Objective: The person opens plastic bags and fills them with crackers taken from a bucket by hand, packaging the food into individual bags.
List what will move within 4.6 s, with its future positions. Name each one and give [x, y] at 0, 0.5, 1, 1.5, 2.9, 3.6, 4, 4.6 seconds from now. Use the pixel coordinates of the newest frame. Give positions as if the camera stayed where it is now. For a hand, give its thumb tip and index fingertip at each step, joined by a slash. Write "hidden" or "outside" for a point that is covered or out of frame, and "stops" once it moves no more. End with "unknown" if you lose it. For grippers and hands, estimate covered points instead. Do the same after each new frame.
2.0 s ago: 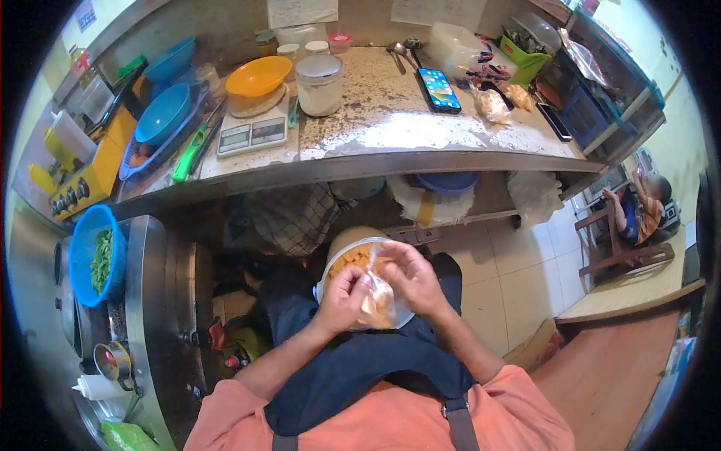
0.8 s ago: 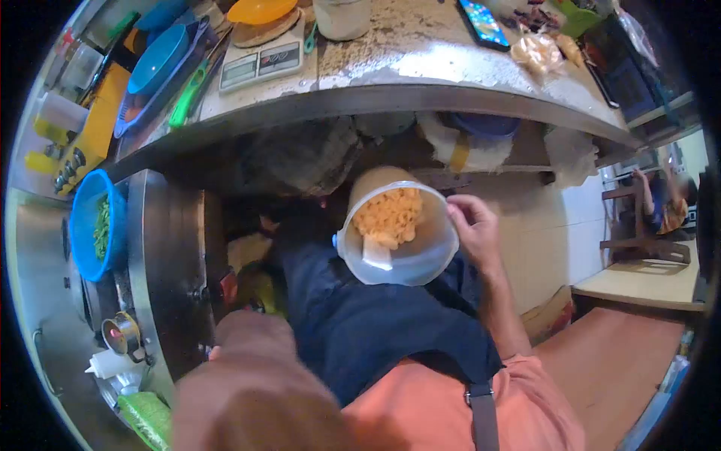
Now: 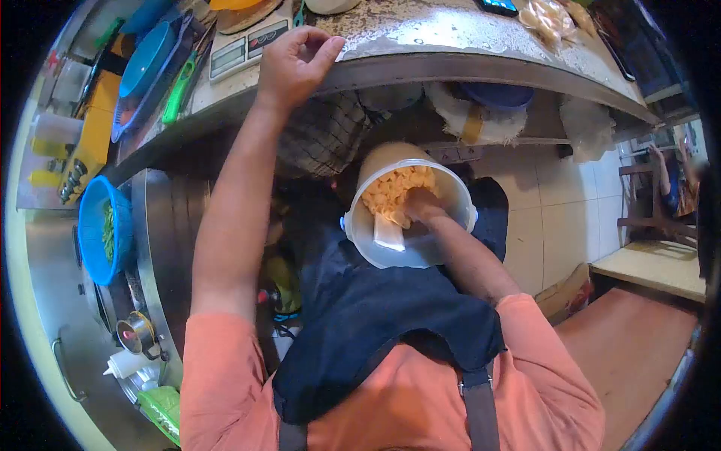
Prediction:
left hand: [341, 42]/[331, 43] [340, 52]/[331, 48] [340, 52]/[330, 47] [333, 54]/[325, 51] [401, 249]/[395, 236] [396, 254]/[395, 248] [390, 253]/[386, 251] [388, 247]/[387, 246]
right hand: [410, 207]/[409, 201] [398, 176]/[399, 171] [389, 203]/[392, 198] [428, 311]/[414, 298] [413, 242]/[409, 236] [411, 244]/[407, 242] stops

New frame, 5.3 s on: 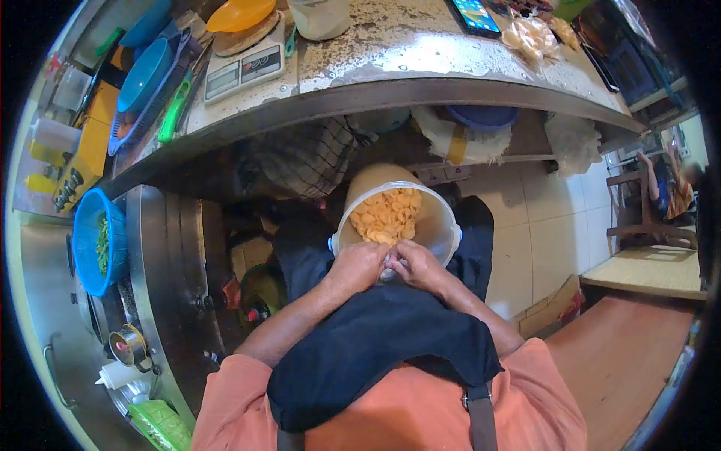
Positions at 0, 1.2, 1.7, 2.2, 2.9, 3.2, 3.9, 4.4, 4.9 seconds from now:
clear plastic bag: [389, 268] [390, 247] [392, 247] [388, 257] [382, 274] [381, 273] [381, 267] [373, 266] [375, 271]
left hand: [386, 264]/[379, 258] [353, 224]/[351, 210] [340, 227]/[337, 212] [351, 266]/[352, 239] [371, 279]/[371, 271] [374, 274]/[372, 271] [374, 273]/[366, 273] [363, 259]/[353, 260] [361, 270]/[362, 266]
right hand: [390, 265]/[397, 260] [421, 239]/[426, 242] [439, 230]/[437, 213] [425, 244]/[424, 216] [389, 275]/[396, 271] [390, 271]/[398, 268] [381, 273]/[396, 256] [386, 270]/[393, 262] [390, 223]/[389, 205]

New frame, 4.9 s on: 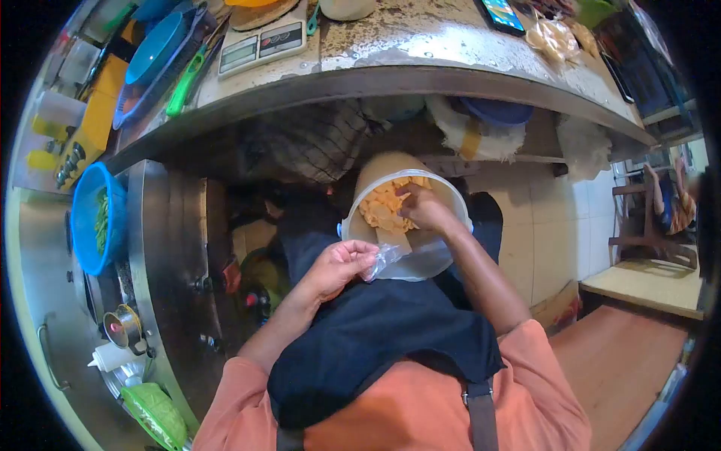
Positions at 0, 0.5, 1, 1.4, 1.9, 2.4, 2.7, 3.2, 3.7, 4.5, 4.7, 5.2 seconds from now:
clear plastic bag: [385, 259] [383, 258] [390, 230] [394, 228] [394, 229] [394, 232] [395, 239] [388, 255] [380, 255] [392, 228] stops
handful of crackers: hidden hidden [419, 219] [407, 230] [429, 220] [414, 228] [402, 232] hidden hidden hidden hidden hidden
left hand: [371, 258]/[372, 253] [372, 250]/[372, 256] [378, 219]/[382, 221] [385, 228]/[386, 224] [383, 222]/[386, 220] [384, 224]/[387, 220] [387, 227]/[392, 225] [382, 251]/[377, 245] [379, 250]/[374, 253] [385, 224]/[393, 220] [382, 226]/[391, 221] [389, 230]/[389, 227]
right hand: [401, 212]/[400, 194] [394, 223]/[390, 209] [431, 214]/[422, 219] [399, 234]/[407, 234] [420, 232]/[423, 209] [403, 230]/[409, 216] [400, 246]/[400, 224] [398, 220]/[398, 196] [398, 234]/[401, 222] [428, 206]/[415, 205] [413, 208]/[406, 205] [404, 216]/[404, 210]

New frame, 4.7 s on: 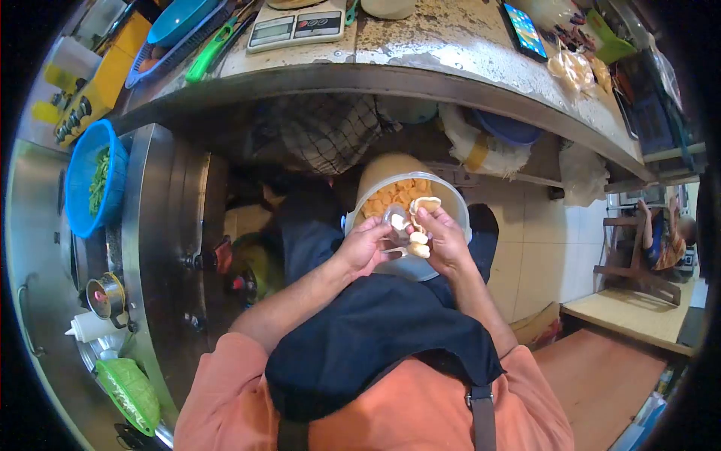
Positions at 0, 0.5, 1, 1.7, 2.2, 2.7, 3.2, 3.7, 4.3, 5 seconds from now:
handful of crackers: [421, 225] [417, 224] [429, 200] [424, 197] [423, 198] [428, 203] [427, 198] [438, 195] [398, 253] hidden
left hand: [388, 223]/[396, 219] [394, 228]/[394, 225] [392, 222]/[393, 219] [390, 218]/[389, 210] [390, 220]/[387, 216] [383, 214]/[387, 213] [385, 203]/[398, 206] [392, 211]/[405, 210] [385, 210]/[399, 213] [393, 224]/[393, 226]
right hand: [423, 209]/[415, 206] [411, 216]/[411, 210] [429, 186]/[427, 179] [422, 190]/[423, 184] [424, 192]/[424, 186] [427, 198]/[422, 191] [422, 200]/[418, 193] [429, 197]/[429, 189] [398, 261]/[398, 247] [417, 238]/[416, 226]

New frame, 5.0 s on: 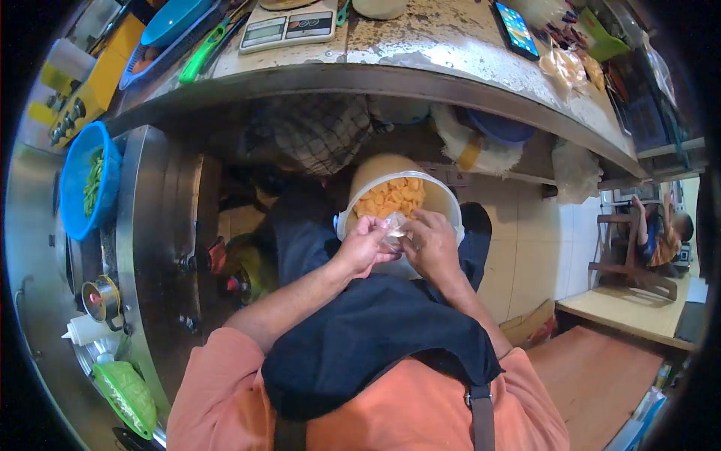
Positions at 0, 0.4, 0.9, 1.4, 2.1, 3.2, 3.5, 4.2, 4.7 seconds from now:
clear plastic bag: [392, 230] [384, 250] [368, 252] [374, 250] [392, 232] [403, 222] [401, 219] [389, 242] [375, 244]
handful of crackers: hidden hidden hidden hidden [429, 223] [429, 205] [427, 207] hidden hidden
left hand: [386, 222]/[386, 225] [384, 249]/[372, 246] [365, 244]/[355, 244] [366, 240]/[360, 241] [383, 231]/[379, 230] [392, 219]/[390, 220] [391, 215]/[390, 217] [390, 233]/[372, 240] [364, 240]/[366, 235]
right hand: [409, 236]/[408, 224] [417, 217]/[415, 204] [389, 215]/[390, 204] [388, 225]/[388, 218] [421, 221]/[415, 211] [427, 203]/[422, 200] [425, 204]/[418, 195] [530, 440]/[516, 444] [404, 234]/[405, 213]

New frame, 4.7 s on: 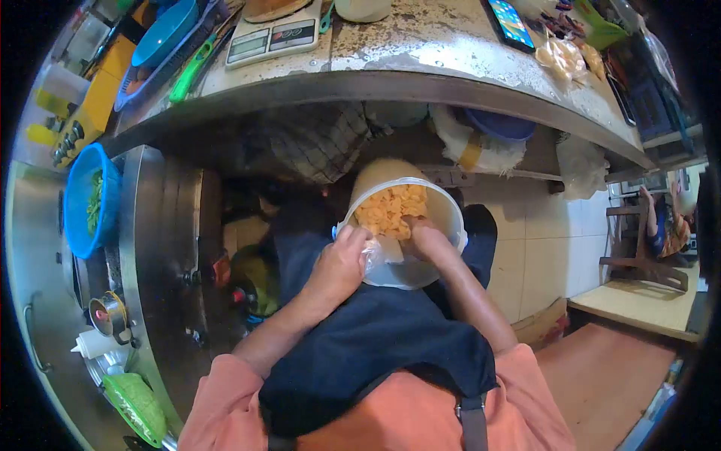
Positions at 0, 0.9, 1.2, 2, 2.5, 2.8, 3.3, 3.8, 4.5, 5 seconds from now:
clear plastic bag: [373, 255] [383, 253] [387, 244] [391, 241] [389, 250] [387, 251] [391, 247] [381, 246] [383, 246] [389, 249]
handful of crackers: hidden hidden [414, 222] [406, 240] [428, 235] [424, 241] [421, 245] [430, 240] [419, 236] [415, 283]
left hand: [361, 251]/[363, 246] [374, 246]/[372, 236] [378, 243]/[377, 231] [382, 242]/[382, 225] [383, 245]/[381, 230] [384, 240]/[379, 241] [384, 237]/[382, 238] [374, 244]/[369, 238] [377, 241]/[375, 236] [381, 241]/[380, 235]
right hand: [406, 242]/[406, 220] [405, 243]/[407, 234] [420, 222]/[422, 217] [398, 248]/[394, 239] [415, 240]/[415, 229] [417, 249]/[415, 228] [419, 246]/[416, 232] [428, 240]/[429, 232] [422, 241]/[420, 229] [421, 292]/[424, 268]

